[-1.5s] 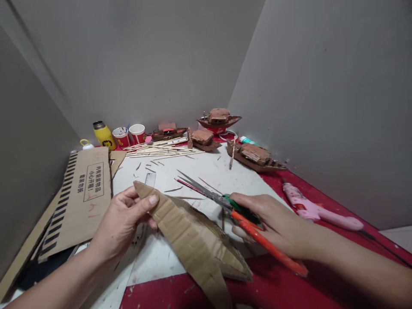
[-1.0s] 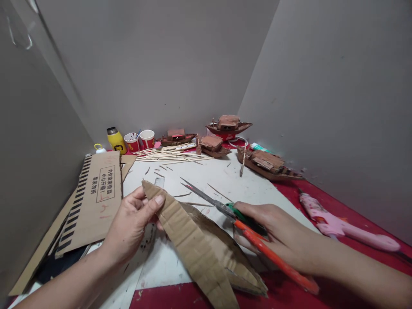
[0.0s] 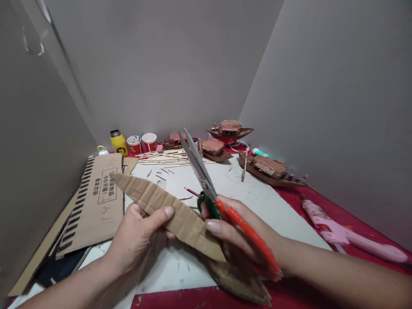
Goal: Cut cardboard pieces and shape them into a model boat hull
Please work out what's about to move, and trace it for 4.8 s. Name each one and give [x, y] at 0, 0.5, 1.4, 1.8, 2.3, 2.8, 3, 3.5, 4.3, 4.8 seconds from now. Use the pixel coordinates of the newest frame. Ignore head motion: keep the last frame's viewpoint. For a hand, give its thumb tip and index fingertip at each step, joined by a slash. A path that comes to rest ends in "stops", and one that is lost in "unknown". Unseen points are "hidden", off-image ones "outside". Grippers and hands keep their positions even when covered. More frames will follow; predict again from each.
flat leaf-shaped cardboard piece: [169, 213] [148, 194] [122, 208] [104, 189] [112, 188] [114, 190] [114, 190] [113, 190] [119, 192] [127, 195]
scissors with orange and green handles: [213, 198] [239, 196] [211, 193] [223, 211] [220, 235] [222, 237] [223, 236] [225, 239] [221, 233] [218, 231]
left hand: [176, 206]/[174, 207] [160, 192]/[158, 189] [171, 205]/[177, 221] [153, 195]/[150, 217] [156, 199]/[148, 228] [160, 198]/[147, 233] [161, 199]/[149, 233] [162, 199]/[149, 233] [166, 202]/[152, 235] [170, 206]/[159, 238]
right hand: [204, 226]/[210, 224] [223, 224]/[220, 216] [191, 219]/[191, 213] [219, 236]/[222, 235] [221, 258]/[227, 259] [224, 256]/[229, 260] [224, 253]/[231, 262] [222, 255]/[235, 267] unknown

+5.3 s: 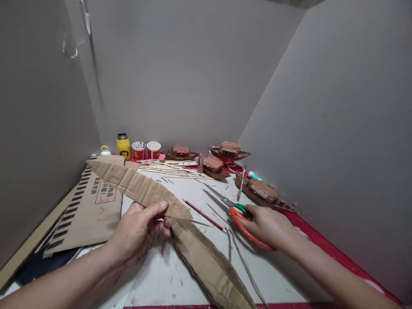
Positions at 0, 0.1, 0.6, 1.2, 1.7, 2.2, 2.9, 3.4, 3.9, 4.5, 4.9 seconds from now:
flat leaf-shaped cardboard piece: [138, 186] [141, 188] [145, 191] [203, 255] [214, 264] [209, 259] [201, 243] [189, 249] [184, 250] [187, 257] [187, 249]
scissors with orange and green handles: [232, 206] [233, 207] [237, 205] [239, 210] stops
unpainted cardboard boat hull: [207, 264] [207, 264] [207, 264] [207, 264] [207, 264] [210, 254] [206, 237] [194, 241] [191, 241] [193, 247] [193, 240]
left hand: [172, 202]/[170, 216] [172, 203]/[170, 218] [170, 203]/[172, 209] [227, 282]/[225, 303] [170, 201]/[169, 202] [181, 219]/[178, 217] [192, 219]/[187, 205] [182, 219]/[183, 206] [186, 222]/[186, 205] [197, 233]/[194, 220] [198, 234]/[196, 221]
right hand: [236, 213]/[245, 221] [239, 214]/[248, 219] [242, 218]/[249, 215] [203, 231]/[202, 226] [200, 238]/[203, 237] [197, 238]/[195, 235] [190, 231]/[188, 218] [192, 236]/[182, 217] [186, 221]/[186, 204] [191, 222]/[188, 213] [189, 220]/[189, 212]

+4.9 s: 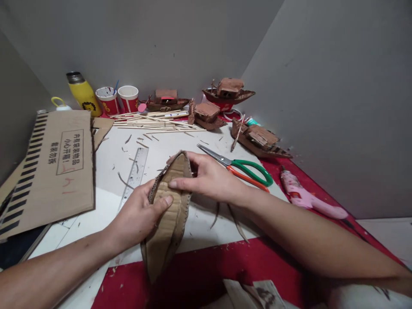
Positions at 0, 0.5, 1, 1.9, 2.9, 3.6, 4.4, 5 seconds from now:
flat leaf-shaped cardboard piece: [167, 215] [178, 181] [179, 175] [169, 157] [172, 226] [174, 231] [170, 225] [170, 190]
unpainted cardboard boat hull: [168, 217] [180, 182] [180, 172] [165, 159] [171, 231] [174, 235] [169, 229] [171, 195]
left hand: [181, 198]/[180, 181] [179, 205]/[183, 193] [173, 192]/[175, 183] [140, 160]/[139, 157] [164, 186]/[174, 172] [168, 188]/[176, 183] [167, 189]/[173, 187] [168, 180]/[162, 165]
right hand: [169, 183]/[170, 174] [184, 160]/[184, 153] [187, 153]/[189, 143] [184, 153]/[183, 141] [164, 187]/[157, 170] [169, 185]/[162, 189] [173, 180]/[167, 169] [175, 173]/[172, 163]

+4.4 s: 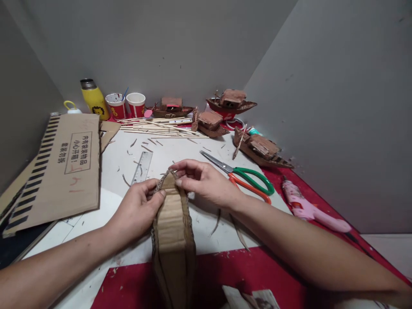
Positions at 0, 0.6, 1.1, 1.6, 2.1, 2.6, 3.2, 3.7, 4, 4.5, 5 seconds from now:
flat leaf-shaped cardboard piece: [172, 227] [173, 193] [178, 181] [172, 190] [159, 214] [163, 217] [159, 225] [169, 140] [82, 183] [93, 163] [68, 172]
scissors with orange and green handles: [230, 170] [230, 170] [230, 170] [230, 170] [230, 170] [230, 170] [230, 170] [230, 170] [230, 170] [232, 170] [261, 170]
unpainted cardboard boat hull: [173, 230] [175, 196] [183, 179] [175, 196] [158, 225] [161, 227] [157, 236] [167, 189] stops
left hand: [171, 192]/[176, 191] [172, 183]/[167, 169] [177, 208]/[176, 191] [173, 201]/[173, 186] [171, 198]/[169, 189] [171, 201]/[171, 196] [171, 192]/[169, 198] [147, 169]/[142, 154] [170, 195]/[168, 200] [164, 192]/[156, 195] [169, 214]/[161, 226]
right hand: [177, 184]/[171, 173] [179, 177]/[177, 167] [190, 164]/[190, 150] [182, 171]/[180, 157] [178, 175]/[178, 149] [184, 174]/[177, 166] [196, 185]/[198, 186] [236, 159]/[238, 144] [185, 195]/[189, 176] [254, 193]/[252, 189] [255, 198]/[256, 197]

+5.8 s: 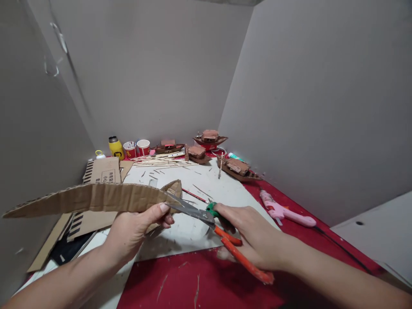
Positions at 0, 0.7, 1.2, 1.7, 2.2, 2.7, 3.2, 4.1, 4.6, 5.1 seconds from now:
flat leaf-shaped cardboard piece: [106, 197] [104, 201] [110, 193] [115, 198] [117, 195] [117, 196] [117, 197] [104, 188] [140, 221] [174, 252]
scissors with orange and green handles: [212, 222] [215, 226] [214, 228] [210, 229] [209, 231] [210, 231] [209, 235] [207, 223] [216, 199] [207, 191]
left hand: [167, 203]/[169, 221] [165, 207]/[168, 221] [167, 205]/[169, 217] [170, 206]/[174, 229] [169, 206]/[171, 228] unknown
right hand: [215, 249]/[224, 230] [213, 250]/[231, 236] [213, 247]/[225, 241] [207, 249]/[223, 239] [207, 250]/[219, 246] [205, 250]/[222, 243] [203, 254]/[219, 249] [207, 241]/[218, 234] [201, 221]/[200, 211] [193, 209]/[195, 200]

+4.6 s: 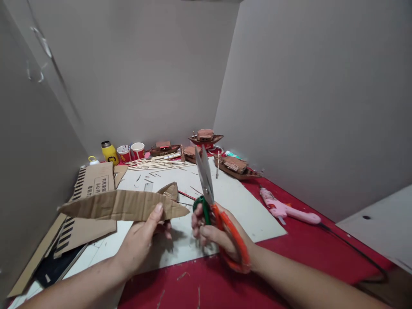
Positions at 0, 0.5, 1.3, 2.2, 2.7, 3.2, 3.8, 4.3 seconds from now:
flat leaf-shaped cardboard piece: [129, 232] [169, 265] [159, 243] stops
scissors with orange and green handles: [211, 203] [201, 193] [190, 221] [189, 227] [188, 230] [187, 229] [188, 227] [196, 206]
right hand: [197, 228]/[196, 216] [188, 215]/[190, 204] [186, 238]/[189, 237] [184, 243]/[189, 244] [179, 244]/[189, 252] [178, 243]/[187, 252] [179, 238]/[187, 246] [186, 209]/[202, 219]

